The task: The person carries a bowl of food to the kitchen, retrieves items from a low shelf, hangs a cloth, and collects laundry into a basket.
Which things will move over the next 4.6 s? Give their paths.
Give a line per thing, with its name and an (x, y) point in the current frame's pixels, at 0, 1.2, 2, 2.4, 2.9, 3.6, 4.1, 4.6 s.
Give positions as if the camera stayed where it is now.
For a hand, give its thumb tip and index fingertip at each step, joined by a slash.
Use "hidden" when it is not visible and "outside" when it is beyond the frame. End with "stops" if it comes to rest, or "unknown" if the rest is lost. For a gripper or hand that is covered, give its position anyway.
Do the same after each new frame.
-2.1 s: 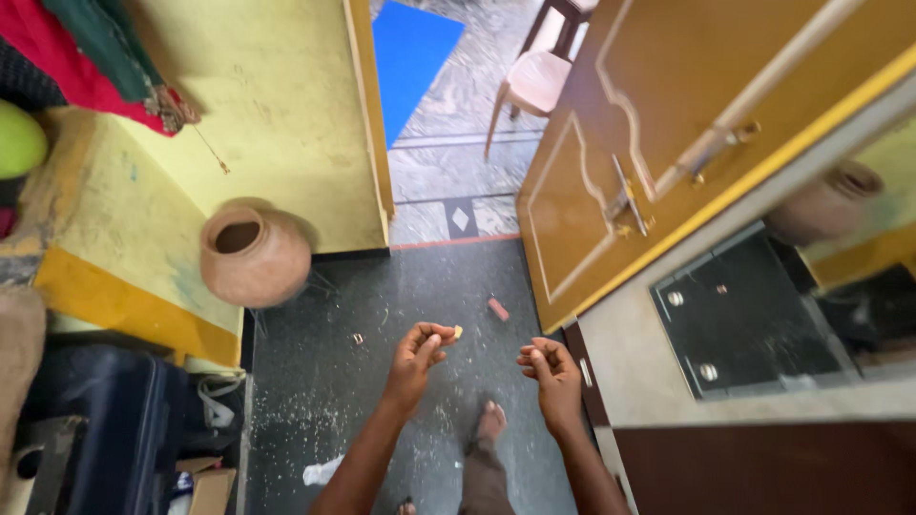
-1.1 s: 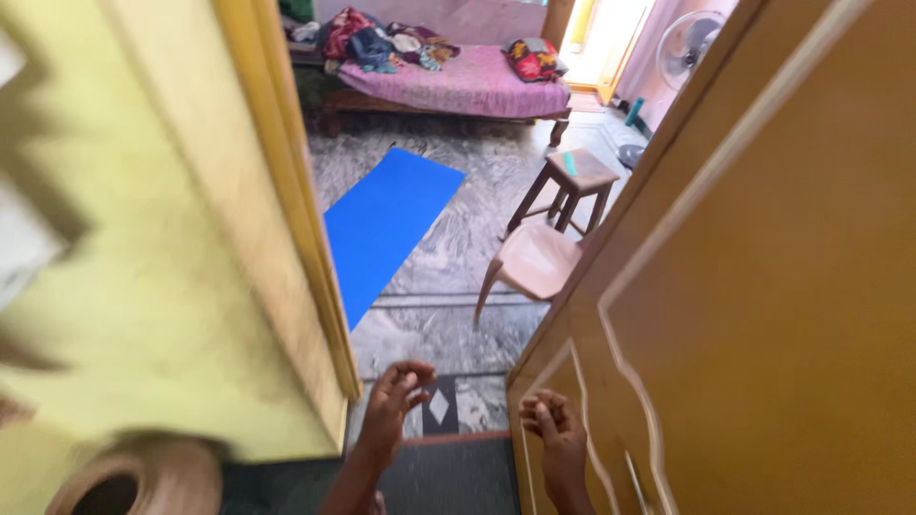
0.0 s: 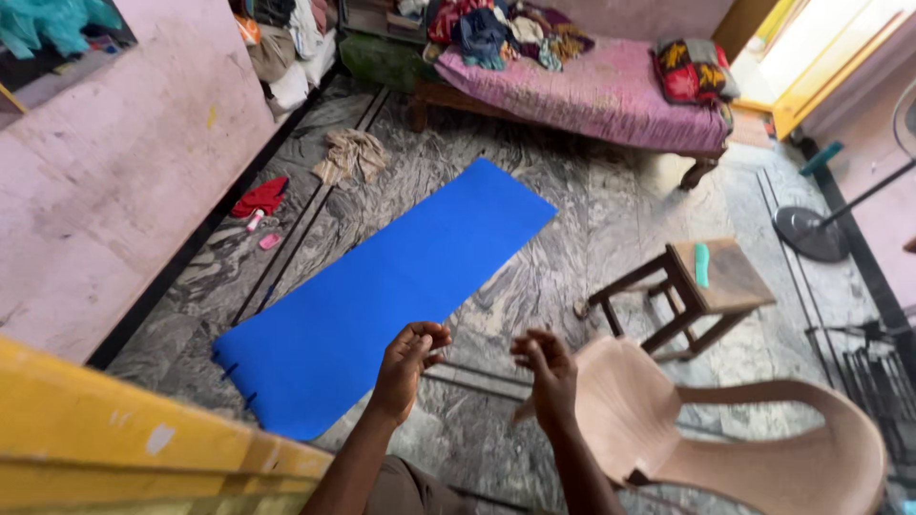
beige and white striped towel: (351, 154) (351, 154) (351, 154) (351, 154) (351, 154) (354, 152) (355, 157) (340, 99)
left hand: (425, 339)/(437, 334) (375, 100)/(380, 97) (347, 27)/(348, 29) (346, 26)/(349, 30) (337, 48)/(340, 51) (337, 102)/(338, 110) (342, 121)/(345, 128) (330, 75)/(335, 82)
right hand: (532, 345)/(528, 335) (446, 101)/(444, 103) (412, 15)/(410, 17) (393, 22)/(392, 25) (370, 40)/(367, 41) (360, 122)/(357, 121) (354, 125)/(353, 125) (341, 43)/(340, 41)

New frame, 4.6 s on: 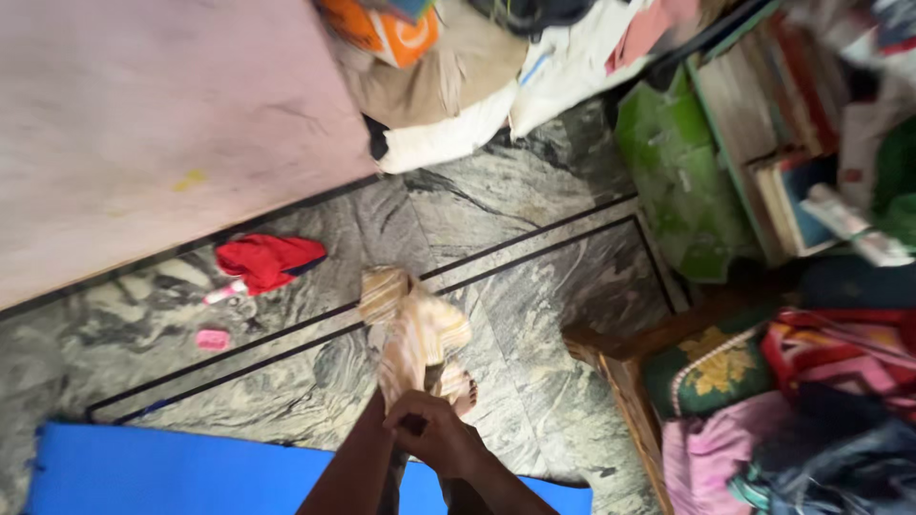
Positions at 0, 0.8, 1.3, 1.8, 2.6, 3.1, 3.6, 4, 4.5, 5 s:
beige and white striped towel: (412, 332) outside outside outside outside outside outside outside outside outside
left hand: (411, 321)/(425, 312) outside unknown
right hand: (392, 433)/(393, 428) outside outside outside outside outside outside outside unknown

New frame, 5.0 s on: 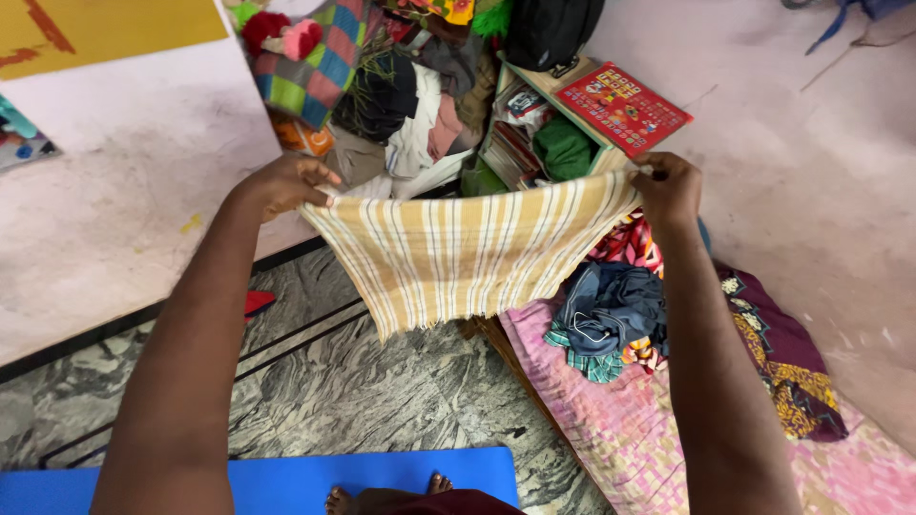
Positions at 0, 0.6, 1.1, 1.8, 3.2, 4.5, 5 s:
beige and white striped towel: (458, 255) (474, 273) (467, 257) (422, 239) (350, 314) outside outside
left hand: (330, 203)/(339, 183) (347, 206)/(350, 191) (336, 196)/(329, 183) (237, 148)/(244, 141) (290, 203)/(292, 203) unknown
right hand: (629, 173)/(635, 161) (631, 199)/(640, 180) (642, 180)/(641, 170) (626, 164)/(622, 159) (369, 301)/(371, 236) outside unknown

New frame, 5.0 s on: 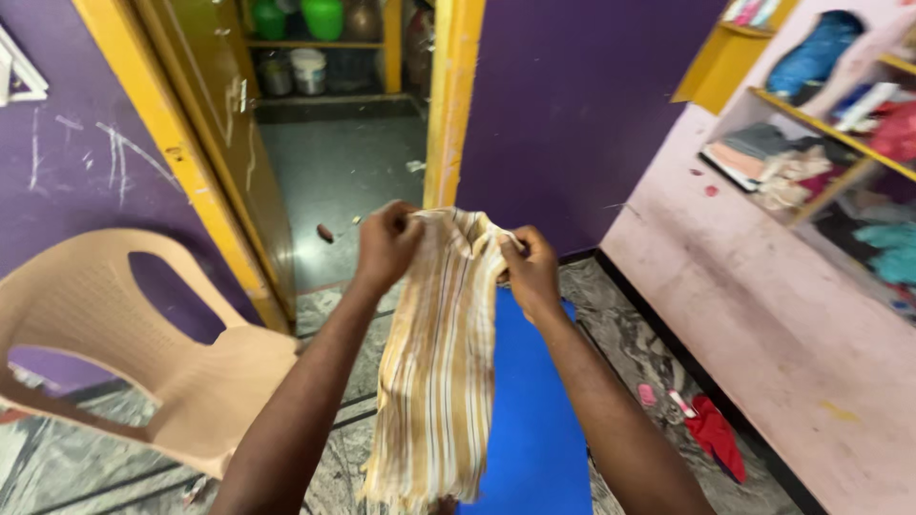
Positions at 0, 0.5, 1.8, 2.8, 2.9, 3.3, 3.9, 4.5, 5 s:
beige and white striped towel: (437, 358) (409, 197) (349, 50) outside outside outside outside outside outside
left hand: (415, 219)/(416, 214) (394, 142)/(396, 137) outside outside outside outside outside outside outside
right hand: (500, 237)/(500, 243) (429, 159)/(436, 151) (342, 11)/outside outside outside outside outside outside outside

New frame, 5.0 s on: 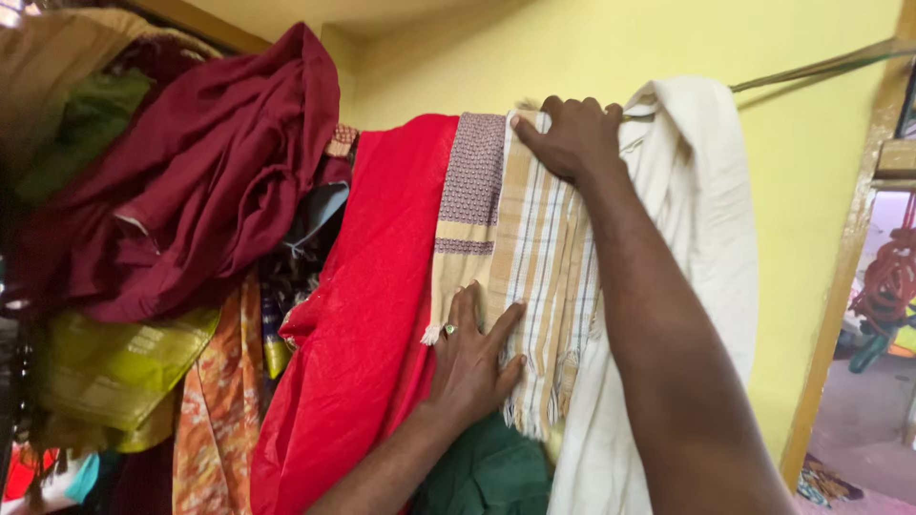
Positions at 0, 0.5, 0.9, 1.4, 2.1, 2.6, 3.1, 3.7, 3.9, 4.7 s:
beige and white striped towel: (541, 265) (548, 244) (538, 212) stops
dark green garment: (484, 472) (484, 472) (484, 472) (484, 472) outside (431, 477) outside outside (266, 67) (317, 254)
white garment: (687, 243) (687, 243) (640, 329) (570, 359) (625, 293) stops
left hand: (520, 361)/(519, 302) (506, 364)/(506, 305) (485, 374)/(492, 319) (448, 354)/(464, 307) (456, 484)/(438, 447) (408, 504)/(396, 468) outside (200, 217)/(183, 195) (349, 144)/(342, 129) (348, 243)/(344, 231)
right hand: (517, 121)/(549, 114) (529, 142)/(552, 104) (642, 209)/(712, 136) (575, 211)/(583, 158) (524, 289)/(554, 239) (485, 283)/(520, 248) (481, 316)/(508, 283) (451, 334)/(460, 316) (471, 349)/(479, 333) (553, 320)/(601, 287)

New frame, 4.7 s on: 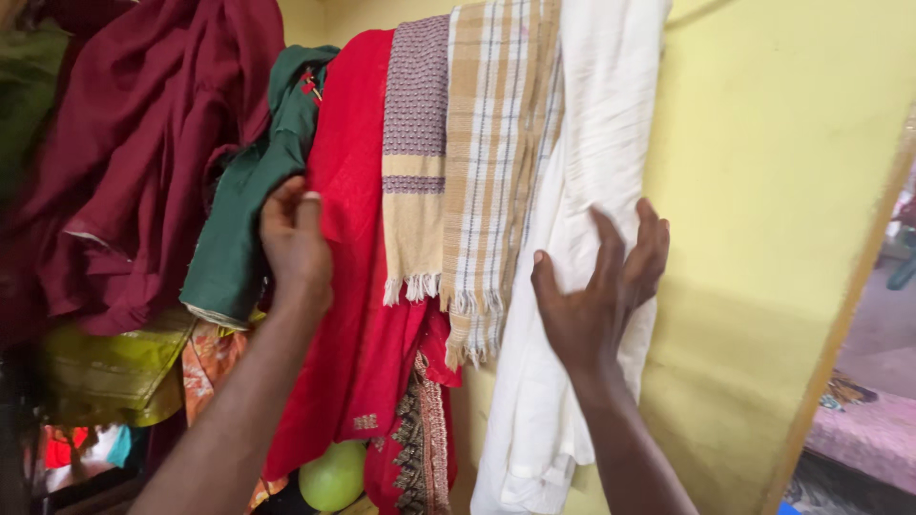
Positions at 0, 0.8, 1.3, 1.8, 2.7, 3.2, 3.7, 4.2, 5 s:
beige and white striped towel: (491, 172) (491, 172) (491, 172) (491, 172) (491, 172) (491, 172) (491, 172) (429, 193) (217, 188)
white garment: (587, 215) (538, 211) (412, 185) (361, 234) (352, 344) stops
purple patterned beige fringed shawl: (415, 157) (415, 157) (415, 157) (415, 157) (485, 361) (460, 358) (460, 358) (460, 358) (285, 240)
left hand: (312, 197)/(307, 183) (585, 37)/outside (317, 26)/(315, 26) (374, 45)/(361, 15) (394, 249)/(353, 178) (350, 403)/(328, 344) outside (472, 248)/(474, 155) (210, 150)/(210, 90)
right hand: (542, 261)/(594, 219) (476, 279)/(472, 256) (502, 279)/(505, 250) (510, 183)/(519, 152) (481, 270)/(474, 258) (475, 367)/(473, 351) (461, 441)/(470, 418) (480, 156)/(507, 106) (245, 104)/(250, 83)

